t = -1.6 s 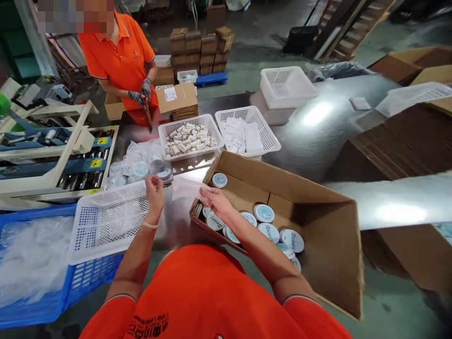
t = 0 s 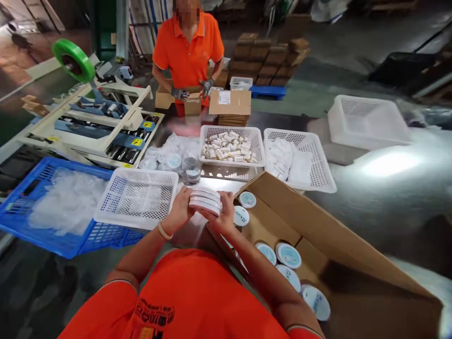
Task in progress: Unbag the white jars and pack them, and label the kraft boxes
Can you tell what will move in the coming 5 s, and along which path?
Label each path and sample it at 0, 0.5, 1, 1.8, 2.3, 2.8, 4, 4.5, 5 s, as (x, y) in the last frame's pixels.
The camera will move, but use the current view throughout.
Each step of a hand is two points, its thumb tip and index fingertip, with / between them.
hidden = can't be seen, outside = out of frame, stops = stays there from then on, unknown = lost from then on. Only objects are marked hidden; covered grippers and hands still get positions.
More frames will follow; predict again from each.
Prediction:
clear plastic bag: (191, 200) (185, 198) (190, 201) (179, 147) (184, 138) (183, 138) (186, 145) stops
stack of white jars: (206, 200) (202, 191) (193, 188) (180, 154) (185, 144) (185, 144) hidden hidden hidden
stack of white jars: (239, 216) (239, 216) (239, 216) hidden hidden hidden (238, 215) (238, 208) (183, 197)
clear plastic bag: hidden hidden hidden hidden hidden hidden (162, 196) (172, 201) (182, 230)
right hand: (198, 208)/(208, 197) (204, 195)/(208, 190) (190, 195)/(196, 186) (210, 198)/(212, 189) (219, 203)/(223, 197) (216, 204)/(218, 199) (239, 207)/(243, 211) (235, 209)/(244, 206) (181, 210)/(189, 187)

